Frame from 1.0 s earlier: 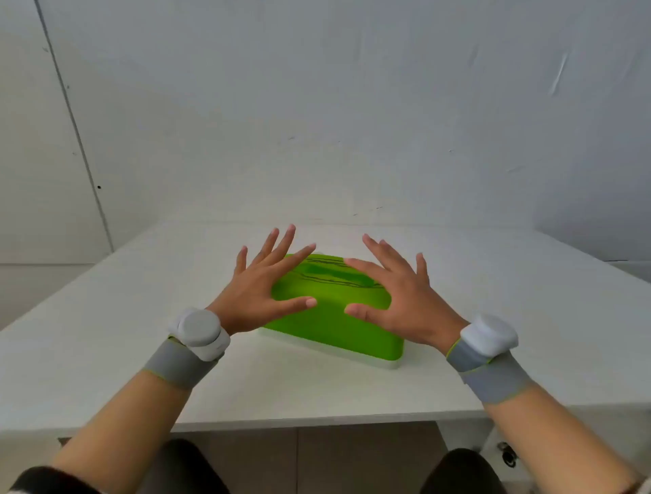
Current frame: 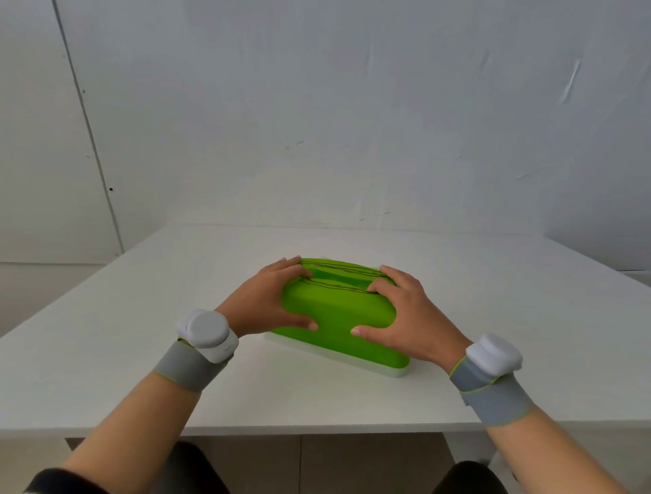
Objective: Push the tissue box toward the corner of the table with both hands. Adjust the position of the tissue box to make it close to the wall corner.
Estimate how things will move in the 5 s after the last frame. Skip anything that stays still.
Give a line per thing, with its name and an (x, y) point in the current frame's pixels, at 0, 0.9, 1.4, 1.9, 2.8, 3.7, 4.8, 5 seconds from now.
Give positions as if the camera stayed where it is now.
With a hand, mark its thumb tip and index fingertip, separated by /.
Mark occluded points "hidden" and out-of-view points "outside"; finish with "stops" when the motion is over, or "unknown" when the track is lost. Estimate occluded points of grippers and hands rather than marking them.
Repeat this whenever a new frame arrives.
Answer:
green panda tissue box: (339, 315) (268, 238) (222, 206) (211, 210) (209, 223) (217, 224) stops
left hand: (318, 328)/(314, 276) (253, 248)/(246, 209) (211, 214)/(203, 183) (203, 218)/(196, 194) (201, 229)/(195, 208) (194, 222)/(192, 199) (222, 226)/(217, 209) (224, 227)/(222, 213)
right hand: (351, 331)/(361, 290) (286, 249)/(294, 218) (238, 213)/(245, 191) (226, 217)/(231, 199) (223, 228)/(227, 211) (230, 210)/(226, 211) (227, 209)/(202, 204) (231, 208)/(209, 205)

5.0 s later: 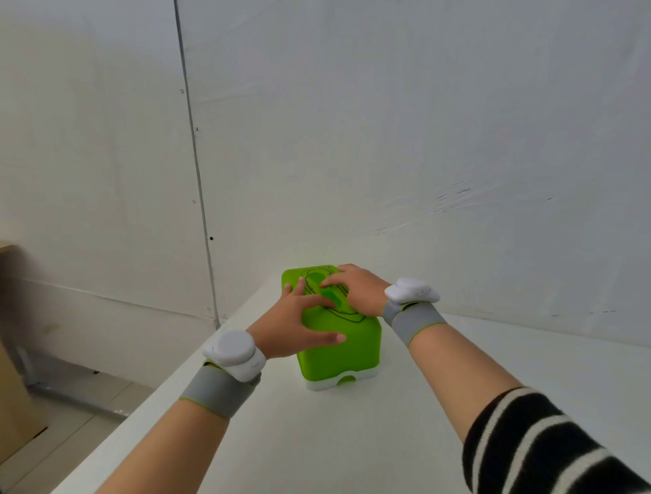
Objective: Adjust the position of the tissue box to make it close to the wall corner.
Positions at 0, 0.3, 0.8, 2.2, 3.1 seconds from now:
green panda tissue box: (333, 326) (326, 328) (323, 323) (308, 306) (294, 293)
left hand: (346, 337)/(341, 303) (328, 335)/(333, 310) (303, 297)/(303, 289) (288, 309)/(284, 275) (281, 285)/(280, 260)
right hand: (353, 290)/(320, 280) (366, 286)/(332, 283) (394, 296)/(355, 298) (324, 312)/(331, 277) (307, 295)/(319, 266)

